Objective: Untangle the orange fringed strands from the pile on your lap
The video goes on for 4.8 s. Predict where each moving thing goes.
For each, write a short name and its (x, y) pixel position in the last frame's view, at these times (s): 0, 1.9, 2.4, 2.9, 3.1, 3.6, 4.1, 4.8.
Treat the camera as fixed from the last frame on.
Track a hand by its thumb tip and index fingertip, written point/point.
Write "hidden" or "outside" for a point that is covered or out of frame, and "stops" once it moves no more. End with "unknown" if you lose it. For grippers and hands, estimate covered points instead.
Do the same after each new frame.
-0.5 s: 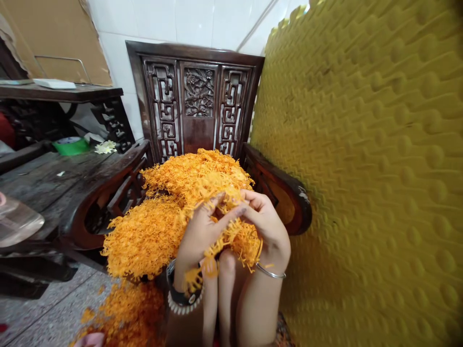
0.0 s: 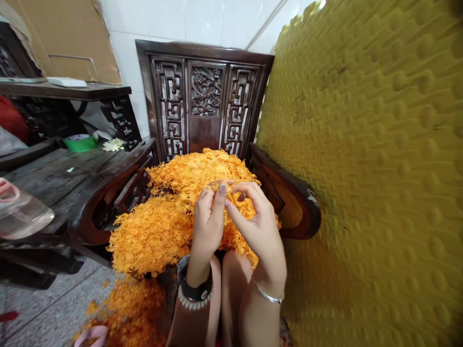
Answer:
orange fringed plastic strand: (221, 193) (284, 212) (260, 209) (270, 220) (259, 210) (254, 221) (259, 177) (237, 193)
left hand: (223, 185)/(233, 185) (235, 196)/(257, 216) (233, 198)/(228, 216) (215, 195)/(214, 185) (240, 207)/(234, 207) (230, 196)/(227, 215) (177, 181)/(176, 200) (185, 190)/(192, 222)
right hand: (228, 200)/(228, 197) (278, 198)/(260, 207) (245, 208)/(244, 217) (246, 219)/(246, 217) (246, 211)/(250, 226) (229, 216)/(246, 236) (231, 194)/(236, 223) (236, 188)/(240, 206)

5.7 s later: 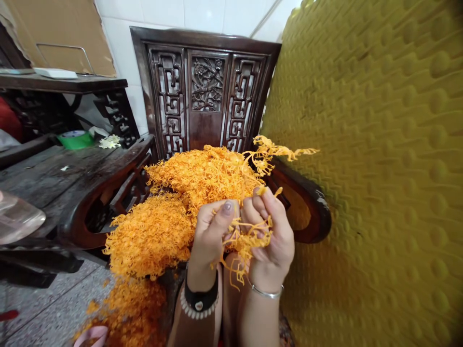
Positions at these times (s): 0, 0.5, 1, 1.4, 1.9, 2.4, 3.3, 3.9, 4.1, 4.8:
orange fringed plastic strand: (255, 202) (271, 210) (254, 201) (265, 174) (281, 175) (301, 178) (307, 189) (273, 203) (293, 206) (300, 204)
left hand: (228, 202)/(228, 232) (175, 203)/(199, 219) (219, 282)/(229, 284) (287, 252)/(266, 266) (266, 224)/(249, 238) (226, 191)/(228, 211) (219, 192)/(242, 196) (237, 204)/(236, 203) (236, 198)/(230, 219) (227, 198)/(242, 196)
right hand: (264, 189)/(265, 222) (278, 180)/(273, 203) (247, 184)/(249, 208) (260, 180)/(266, 205) (260, 182)/(264, 204) (293, 177)/(284, 200) (290, 194)/(302, 187) (248, 202)/(247, 223) (245, 205)/(247, 227) (284, 188)/(269, 200)

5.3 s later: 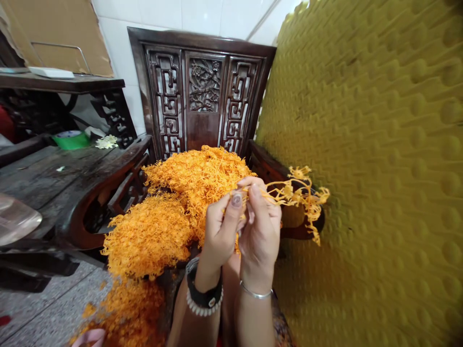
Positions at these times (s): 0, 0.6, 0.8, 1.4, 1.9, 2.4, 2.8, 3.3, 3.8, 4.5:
orange fringed plastic strand: (286, 195) (287, 201) (254, 204) (249, 217) (245, 227) (270, 180) (262, 183) (246, 196) (258, 203) (241, 221)
left hand: (235, 196)/(240, 217) (81, 197)/(117, 178) (122, 200)/(131, 189) (132, 224)/(131, 198) (226, 207)/(219, 230) (256, 204)/(266, 186) (254, 215)/(260, 203) (225, 191)/(231, 197) (235, 193)/(240, 197) unknown
right hand: (248, 187)/(238, 189) (282, 197)/(278, 233) (228, 235)/(236, 265) unknown

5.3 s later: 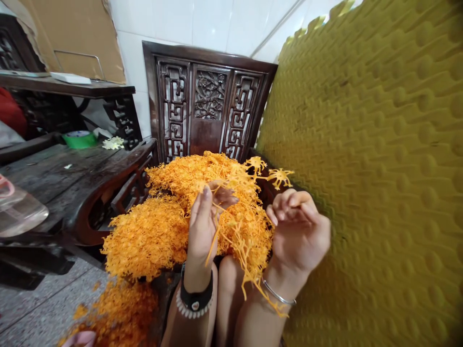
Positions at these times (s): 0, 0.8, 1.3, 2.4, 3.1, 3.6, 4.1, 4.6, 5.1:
orange fringed plastic strand: (242, 207) (234, 199) (223, 194) (225, 201) (214, 203) (211, 208) (162, 200) (209, 198) (210, 191)
left hand: (208, 187)/(222, 185) (211, 209)/(223, 205) (216, 191)/(225, 201) (222, 199)/(220, 223) (214, 193)/(208, 220) (196, 207)/(206, 237) (171, 201)/(176, 232) (203, 202)/(209, 207) (212, 199)/(215, 197)
right hand: (296, 203)/(289, 212) (256, 202)/(246, 217) (234, 201)/(232, 226) (230, 208)/(228, 207) (218, 232)/(206, 225) (233, 226)/(231, 227) (288, 199)/(282, 212) (224, 202)/(216, 203) (218, 202)/(219, 216)

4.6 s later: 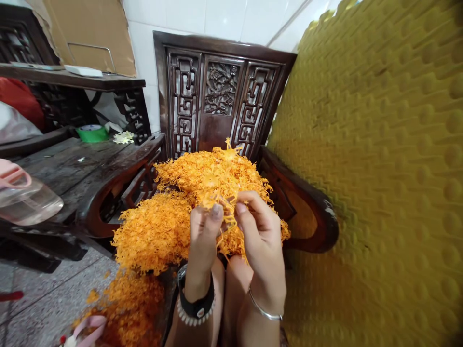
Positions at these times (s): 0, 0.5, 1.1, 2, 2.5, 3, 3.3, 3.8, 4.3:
orange fringed plastic strand: (223, 198) (223, 190) (214, 197) (134, 193) (188, 213) (225, 229) (218, 218) (219, 234) (177, 240)
left hand: (216, 203)/(221, 208) (226, 199)/(229, 197) (219, 196)/(220, 216) (142, 192)/(164, 197) (190, 210)/(190, 236) unknown
right hand: (239, 203)/(231, 204) (232, 203)/(233, 218) (219, 202)/(227, 220) unknown

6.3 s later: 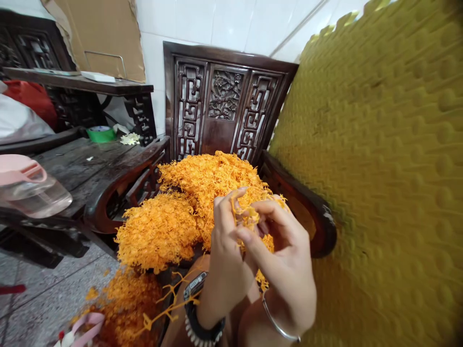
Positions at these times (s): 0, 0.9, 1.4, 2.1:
orange fringed plastic strand: (242, 217) (261, 235) (226, 213) (193, 202)
right hand: (240, 226)/(246, 219) (292, 192)/(280, 222) (255, 198)/(249, 225) (206, 209)/(207, 216)

